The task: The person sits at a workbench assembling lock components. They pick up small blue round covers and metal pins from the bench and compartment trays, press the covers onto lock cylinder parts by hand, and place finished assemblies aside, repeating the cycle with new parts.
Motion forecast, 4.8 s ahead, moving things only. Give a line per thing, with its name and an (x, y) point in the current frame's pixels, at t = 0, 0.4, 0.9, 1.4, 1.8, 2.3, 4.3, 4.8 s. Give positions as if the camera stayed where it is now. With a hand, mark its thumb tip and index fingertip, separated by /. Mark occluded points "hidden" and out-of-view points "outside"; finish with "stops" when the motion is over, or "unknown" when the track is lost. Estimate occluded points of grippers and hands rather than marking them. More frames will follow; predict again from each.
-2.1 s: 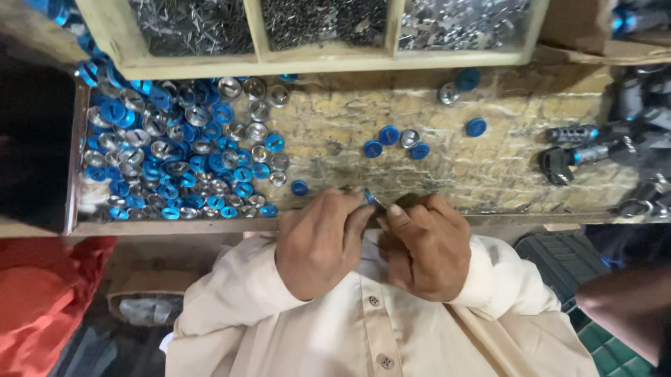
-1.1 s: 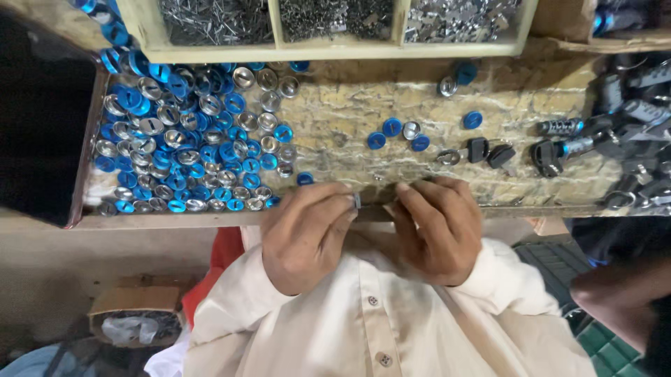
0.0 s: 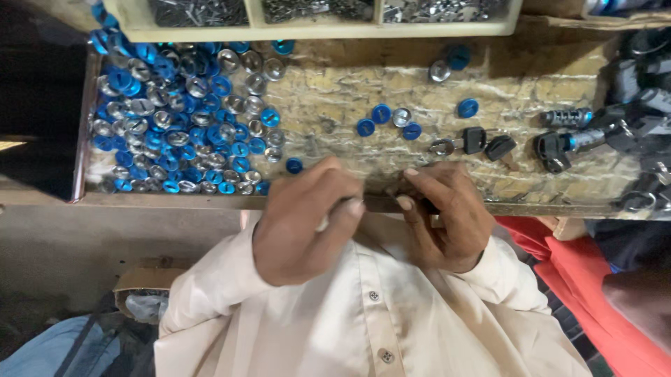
grey lock cylinder: (350, 184) (341, 188) (391, 247) (385, 233) (391, 239) (397, 244) (371, 197) (362, 199)
left hand: (353, 205)/(353, 202) (320, 232)/(326, 231) (338, 231)/(346, 230) (344, 240)/(348, 237) (364, 245)/(364, 242) (362, 249)/(357, 240) (365, 203)/(363, 202) (362, 213)/(355, 207)
right hand: (406, 197)/(417, 173) (363, 206)/(352, 177) (393, 251)/(393, 226) (391, 240)/(384, 213) (389, 207)/(381, 197) (407, 251)/(381, 222) outside (409, 206)/(410, 176)

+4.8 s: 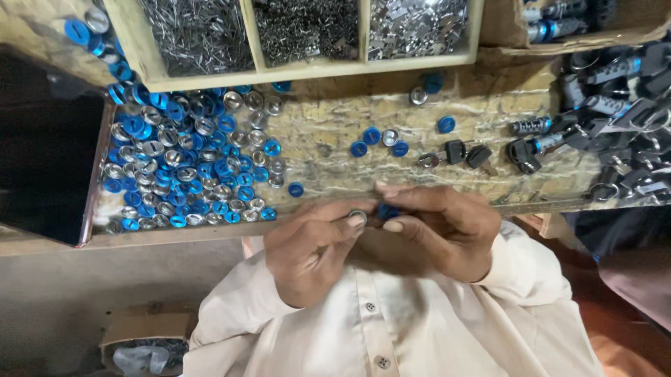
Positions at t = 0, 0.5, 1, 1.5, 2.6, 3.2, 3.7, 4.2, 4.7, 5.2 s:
pair of black-headed keys on a ring: (467, 154) (467, 154) (467, 154) (467, 154) (467, 154) (467, 154) (467, 154) (481, 153) (492, 152) (475, 148)
grey lock cylinder: (356, 218) (345, 217) (360, 229) (378, 266) (340, 243) (348, 233) (375, 240) hidden hidden hidden
blue slotted lock cover: (428, 160) (428, 160) (428, 160) (428, 160) (428, 160) (428, 160) (428, 160) (428, 160) (457, 156) (420, 148)
blue slotted lock cover: (387, 212) (395, 210) (369, 227) (397, 275) (345, 242) (352, 231) hidden hidden hidden hidden
pair of black-headed keys on a ring: hidden hidden hidden hidden (439, 184) (408, 240) (384, 245) hidden hidden hidden
left hand: (358, 231)/(351, 226) (348, 227)/(342, 221) (352, 231)/(353, 215) (392, 290)/(394, 264) (346, 249)/(346, 227) (349, 237)/(348, 216) (354, 245)/(360, 224) (373, 241)/(361, 201) (380, 241)/(369, 207) (356, 232)/(353, 205)
right hand: (399, 220)/(397, 192) (406, 217)/(392, 183) (379, 235)/(385, 212) (388, 300)/(417, 288) (463, 219)/(475, 200) (430, 242)/(433, 236) (416, 269)/(403, 255) (485, 172)/(477, 140) (473, 179)/(488, 155) (497, 159)/(500, 117)

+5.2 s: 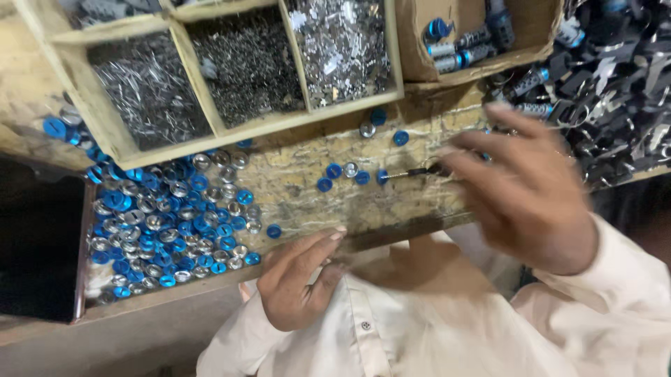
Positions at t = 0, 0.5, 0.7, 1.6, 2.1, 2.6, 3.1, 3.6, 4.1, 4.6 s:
pair of black-headed keys on a ring: (430, 169) (433, 161) (433, 161) (419, 238) (363, 264) (360, 244) (344, 236) (351, 229) (415, 179) (416, 177)
blue slotted lock cover: (383, 176) (363, 210) stops
grey lock cylinder: hidden hidden (353, 281) (327, 264) (329, 262) (327, 245) (325, 232) (329, 224) (328, 235) (329, 243)
blue slotted lock cover: hidden hidden (362, 280) (334, 261) (335, 260) (333, 241) (330, 228) (341, 220) (375, 165) (375, 165)
left hand: (343, 262)/(334, 237) (347, 265)/(336, 233) (356, 294)/(352, 255) (346, 264)/(331, 244) (338, 268)/(326, 248) (332, 260)/(322, 231) (329, 242)/(318, 226) (330, 237)/(318, 223) (328, 250)/(323, 233) (318, 253)/(306, 237)
right hand: (452, 175)/(442, 140) (472, 103)/(452, 107) (385, 289)/(377, 271) (405, 237)/(405, 219) (386, 270)/(365, 252) (372, 262)/(371, 245) (359, 256)/(350, 243) (361, 244)/(362, 235) (389, 200)/(389, 179) (362, 212)/(357, 205)

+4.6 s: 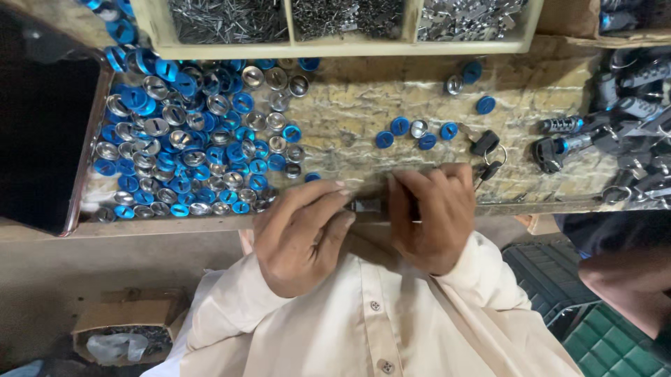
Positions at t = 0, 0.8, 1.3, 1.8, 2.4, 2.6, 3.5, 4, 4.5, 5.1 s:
grey lock cylinder: (365, 206) (362, 204) (362, 204) (362, 204) (406, 259) (406, 254) (422, 232) (399, 265) (389, 259) (386, 256)
left hand: (345, 214)/(339, 194) (382, 268)/(385, 263) (387, 269)/(387, 261) (361, 256)/(366, 254) (358, 263)/(363, 265) (351, 264)/(359, 262) (361, 255)/(365, 253) (370, 269)/(364, 263) (372, 261)/(366, 253) (361, 250)/(364, 252)
right hand: (401, 180)/(403, 171) (401, 286)/(407, 262) (396, 266)/(412, 258) (376, 254)/(398, 216) (404, 279)/(398, 255) (398, 258)/(400, 222) (410, 248)/(410, 197) (411, 265)/(394, 240) (424, 251)/(416, 241) (629, 100)/(628, 70)

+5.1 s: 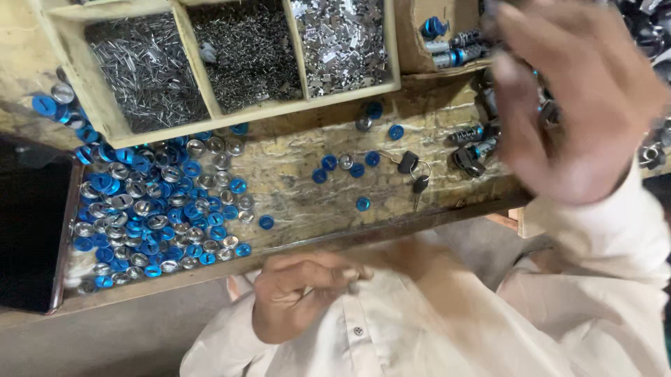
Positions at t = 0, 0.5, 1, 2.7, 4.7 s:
grey lock cylinder: (354, 283) (347, 254) (327, 275) (346, 250) (326, 254)
blue slotted lock cover: hidden hidden hidden (357, 9) (331, 252)
left hand: (335, 283)/(336, 283) (346, 260)/(339, 263) (318, 282)/(313, 277) (341, 258)/(340, 256) (335, 252)/(336, 237)
right hand: (505, 109)/(487, 89) outside (648, 24)/(654, 18) (376, 107)/(348, 80) (593, 68)/(650, 24)

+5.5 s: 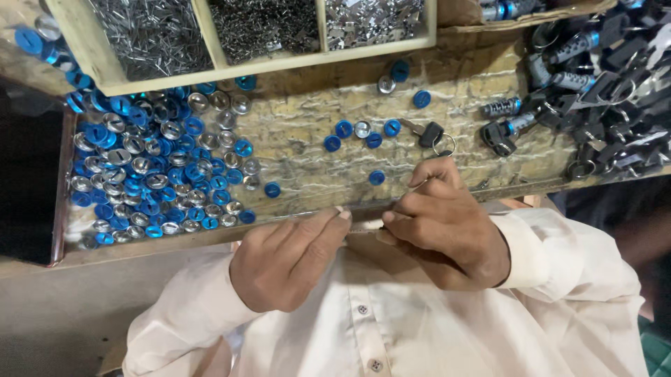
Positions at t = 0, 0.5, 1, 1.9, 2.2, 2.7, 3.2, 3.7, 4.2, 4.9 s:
pair of black-headed keys on a ring: (435, 139) (435, 139) (435, 139) (402, 234) (369, 242) (355, 232) (355, 215) (338, 208) (415, 171) (428, 150)
grey lock cylinder: hidden hidden hidden (328, 241) (330, 243) (331, 234) (325, 211) (321, 206) (312, 215) (341, 241)
blue slotted lock cover: hidden hidden hidden (338, 239) (336, 241) (335, 232) (330, 207) (326, 201) (392, 154) (400, 131)
left hand: (327, 236)/(334, 213) (347, 242)/(316, 182) (358, 238)/(339, 194) (346, 253)/(342, 225) (338, 251)/(341, 225) (342, 237)/(328, 219) (329, 219)/(319, 204) (325, 214)/(315, 197) (314, 221)/(307, 205) (327, 243)/(317, 229)
right hand: (415, 240)/(404, 228) (551, 131)/(566, 94) (585, 28)/(587, 1) (415, 240)/(426, 221) (400, 244)/(384, 230) (372, 239)/(365, 225) (368, 228)/(368, 209) (346, 228)/(343, 215) (415, 178)/(419, 170) (374, 255)/(351, 217)

